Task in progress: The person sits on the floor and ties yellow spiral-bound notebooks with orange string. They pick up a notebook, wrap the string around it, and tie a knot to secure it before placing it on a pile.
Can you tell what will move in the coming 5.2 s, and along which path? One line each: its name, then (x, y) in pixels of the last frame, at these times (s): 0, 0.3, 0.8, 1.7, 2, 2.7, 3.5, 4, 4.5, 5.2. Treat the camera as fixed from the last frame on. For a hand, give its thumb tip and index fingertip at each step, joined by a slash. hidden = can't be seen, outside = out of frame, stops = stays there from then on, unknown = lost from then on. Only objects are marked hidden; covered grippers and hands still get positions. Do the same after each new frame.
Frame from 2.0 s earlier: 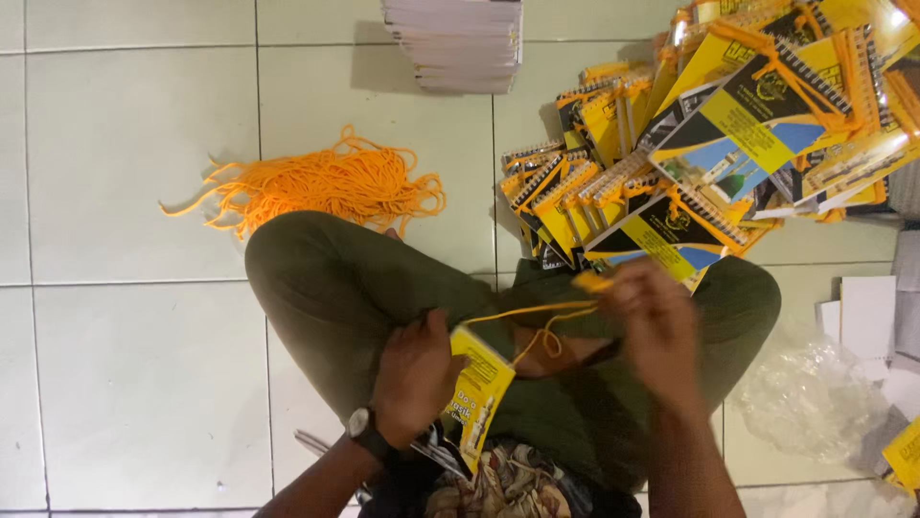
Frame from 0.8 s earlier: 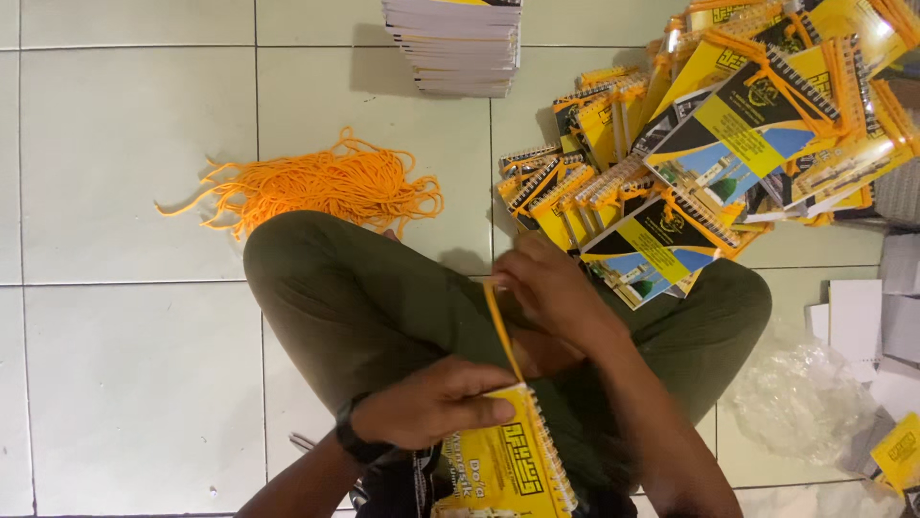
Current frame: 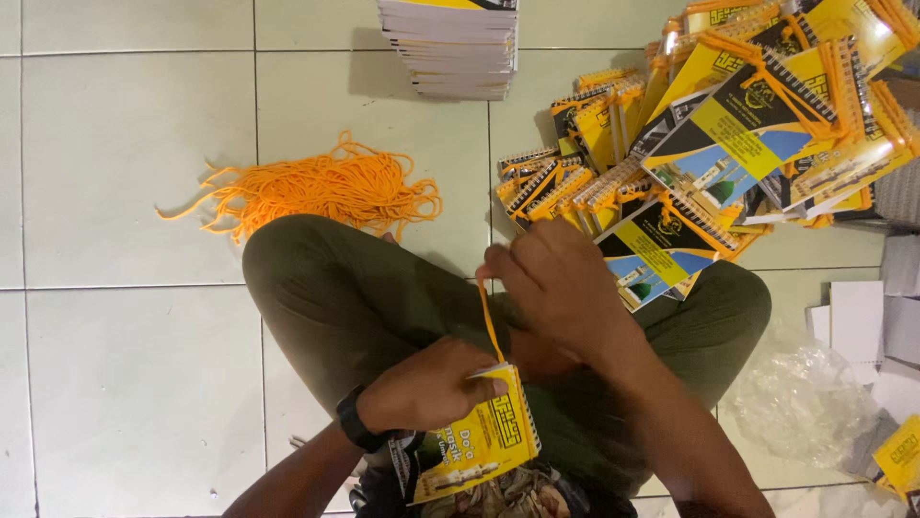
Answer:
yellow spiral-bound notebook: (463, 436) (442, 337) (514, 409) (484, 367) (483, 364) (488, 367) (500, 367) (770, 172) (733, 145) (733, 145)
orange string: (490, 322) (504, 300) (566, 344) (477, 323) (472, 328) (480, 327) (506, 322) (851, 142) (812, 121) (812, 121)
bundle of orange strings: (322, 191) (322, 191) (322, 191) (322, 191) (322, 191) (322, 191) (322, 191) (325, 189) (317, 190) (378, 215)
left hand: (509, 383)/(471, 391) (440, 276)/(452, 284) (504, 376)/(507, 375) (478, 327)/(472, 295) (472, 330)/(480, 328) (480, 343)/(481, 317) (480, 326)/(482, 306) (442, 227)/(428, 217) (421, 202)/(424, 216) (493, 267)/(497, 220)
right hand: (479, 268)/(498, 261) (520, 322)/(520, 310) (549, 270)/(532, 251) (490, 330)/(490, 317) (488, 329)/(489, 319) (497, 333)/(494, 329) (510, 329)/(551, 297) (765, 207)/(857, 186) (725, 238)/(817, 215) (498, 235)/(496, 221)

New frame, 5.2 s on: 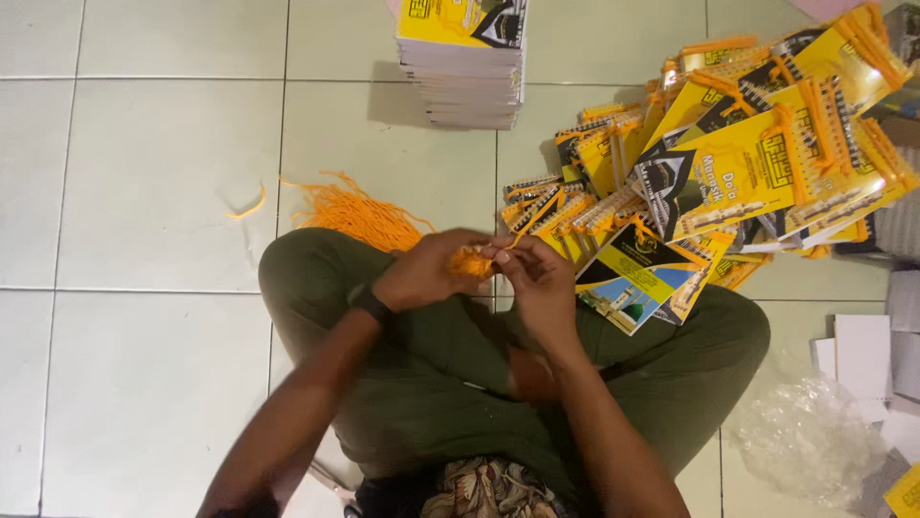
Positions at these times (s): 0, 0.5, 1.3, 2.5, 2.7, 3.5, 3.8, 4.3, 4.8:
bundle of orange strings: (381, 230) (436, 199) (309, 162) stops
orange string: (523, 235) (604, 259) (739, 301) (572, 307) (539, 340) (546, 327) (556, 329) (559, 312) (560, 317)
yellow spiral-bound notebook: (461, 17) (461, 17) (461, 17) (461, 17) (461, 17) (456, 12) (400, 21) (478, 295) (492, 324)
left hand: (488, 283)/(493, 239) (433, 181)/(437, 153) (296, 132)/(272, 120) (517, 372)/(539, 353) (496, 336)/(504, 319) (423, 18)/(391, 5) (362, 28)/outside (456, 268)/(463, 269) (480, 304)/(480, 300)
right hand: (494, 253)/(493, 240) (473, 248)/(466, 233) (787, 331)/(813, 332) (548, 397)/(557, 308) (560, 356)/(555, 345) (559, 338)/(558, 317) (579, 336)/(574, 335) (593, 319)/(584, 307) (587, 332)/(576, 313)

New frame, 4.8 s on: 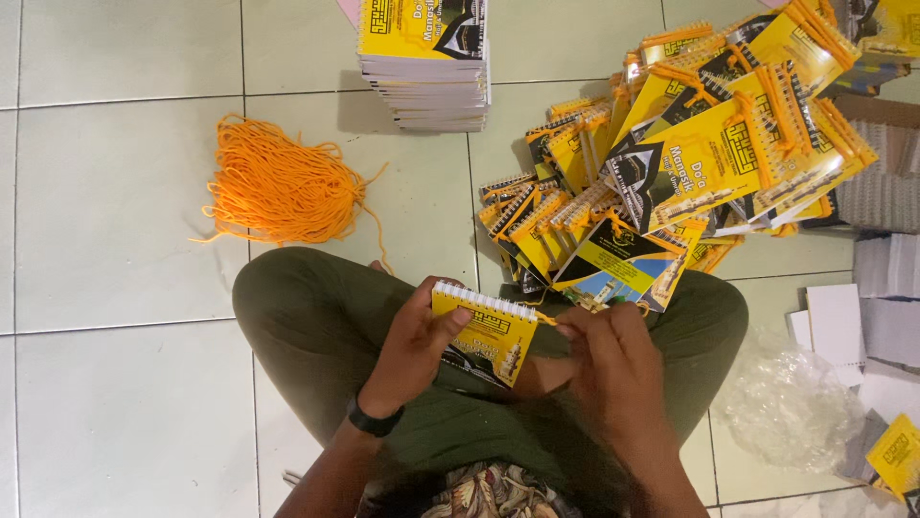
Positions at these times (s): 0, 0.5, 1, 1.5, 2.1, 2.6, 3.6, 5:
orange string: (548, 318) (529, 305) (522, 305) (560, 316) (535, 316) (535, 316) (557, 315) (542, 315)
yellow spiral-bound notebook: (480, 337) (480, 340) (484, 345) (458, 349) (445, 351) (439, 355) (446, 347) (434, 347)
left hand: (466, 311)/(466, 306) (471, 317)/(474, 304) (481, 323)/(484, 312) (477, 336)/(491, 304) (470, 341)/(476, 318) (452, 324)/(455, 328) (453, 325)/(461, 316) (421, 308)/(436, 309)
right hand: (575, 330)/(563, 313) (552, 344)/(541, 298) (508, 367)/(537, 283) (478, 380)/(503, 303) (500, 367)/(484, 316) (494, 361)/(478, 318) (513, 372)/(500, 304) (506, 352)/(498, 332)

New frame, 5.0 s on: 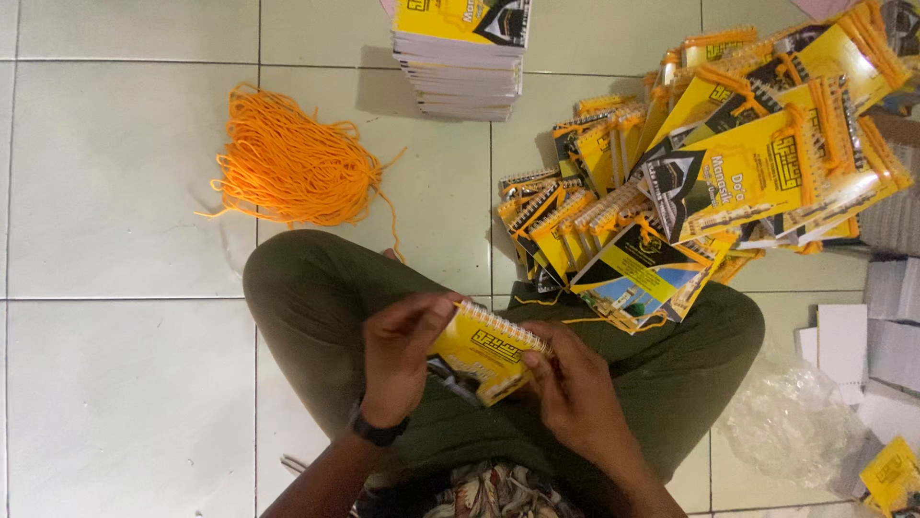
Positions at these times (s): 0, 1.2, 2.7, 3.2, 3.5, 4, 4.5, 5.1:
orange string: (572, 319) (480, 316) (480, 297) (481, 297) (496, 320) (487, 332) (491, 316) (469, 341)
yellow spiral-bound notebook: (480, 355) (406, 395) stops
left hand: (447, 304)/(462, 305) (482, 295)/(460, 270) (412, 231)/(389, 201) (414, 237)/(388, 202) (475, 284)/(446, 225) (516, 336)/(505, 273) (508, 326)/(519, 329) (470, 346)/(451, 356)
right hand: (531, 355)/(523, 332) (501, 302)/(501, 259) (548, 375)/(553, 372) (560, 379)/(560, 371) (560, 331)/(546, 308) (516, 330)/(514, 327) (524, 343)/(526, 347) (482, 340)/(478, 344)

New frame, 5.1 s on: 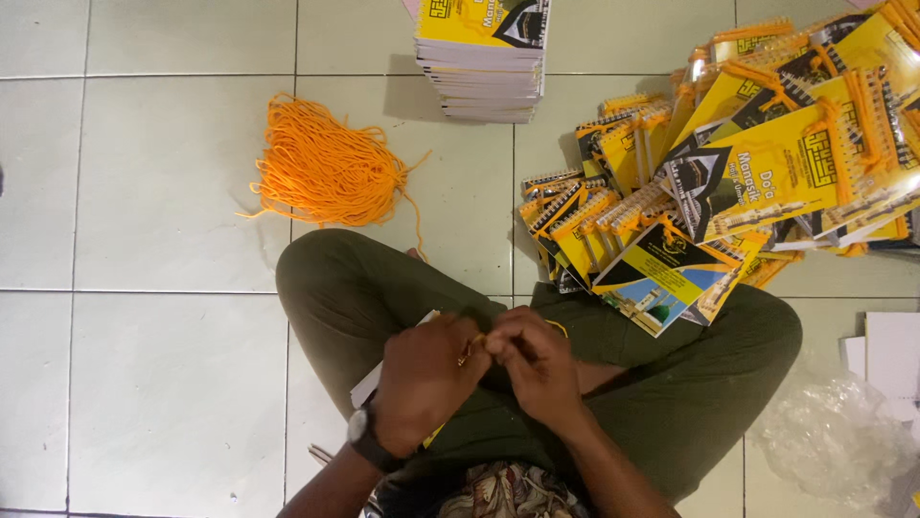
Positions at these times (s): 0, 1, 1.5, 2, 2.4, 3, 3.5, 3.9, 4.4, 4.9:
orange string: (484, 341) (501, 331) (510, 329) (519, 333) (541, 343) (555, 350) (592, 350) (501, 311) (573, 343) (513, 334)
yellow spiral-bound notebook: (402, 381) (402, 381) (402, 381) (402, 381) (402, 381) (445, 376) (442, 350) (499, 313) (487, 369) (480, 376)
left hand: (485, 347)/(467, 356) (503, 329)/(500, 321) (503, 337)/(502, 327) (507, 332)/(495, 343) (530, 354)/(532, 322) (475, 370)/(446, 345) (432, 312)/(422, 280) (470, 297)/(471, 263) (454, 347)/(455, 325) (501, 329)/(501, 343)
right hand: (497, 340)/(492, 344) (516, 329)/(507, 323) (523, 325)/(515, 331) (521, 335)/(513, 340) (525, 344)/(527, 355) (665, 384)/(667, 371) (713, 368)/(739, 373) (519, 330)/(509, 331) (584, 321)/(589, 344) (525, 361)/(527, 358)

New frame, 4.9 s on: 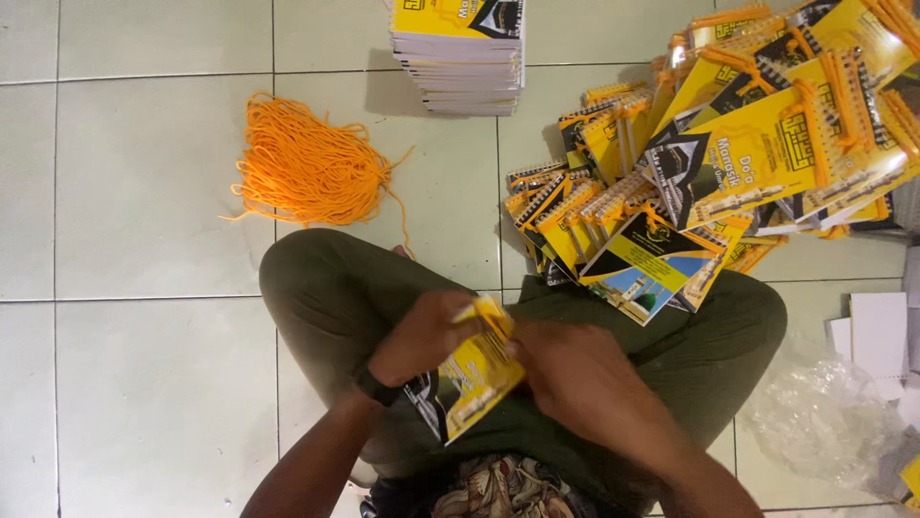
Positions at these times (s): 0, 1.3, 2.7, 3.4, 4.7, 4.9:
orange string: (497, 328) hidden (541, 327) (546, 316) stops
yellow spiral-bound notebook: (463, 371) (478, 408) (530, 376) stops
left hand: (486, 323)/(486, 338) (505, 357)/(498, 310) (531, 322)/(538, 311) (541, 315)/(546, 299) (542, 327)/(540, 293) (538, 319)/(534, 287)
right hand: (510, 354)/(513, 351) (486, 346)/(480, 334) (561, 322)/(554, 329) (557, 314)/(553, 309) (566, 331)/(547, 315) (563, 343)/(548, 323)

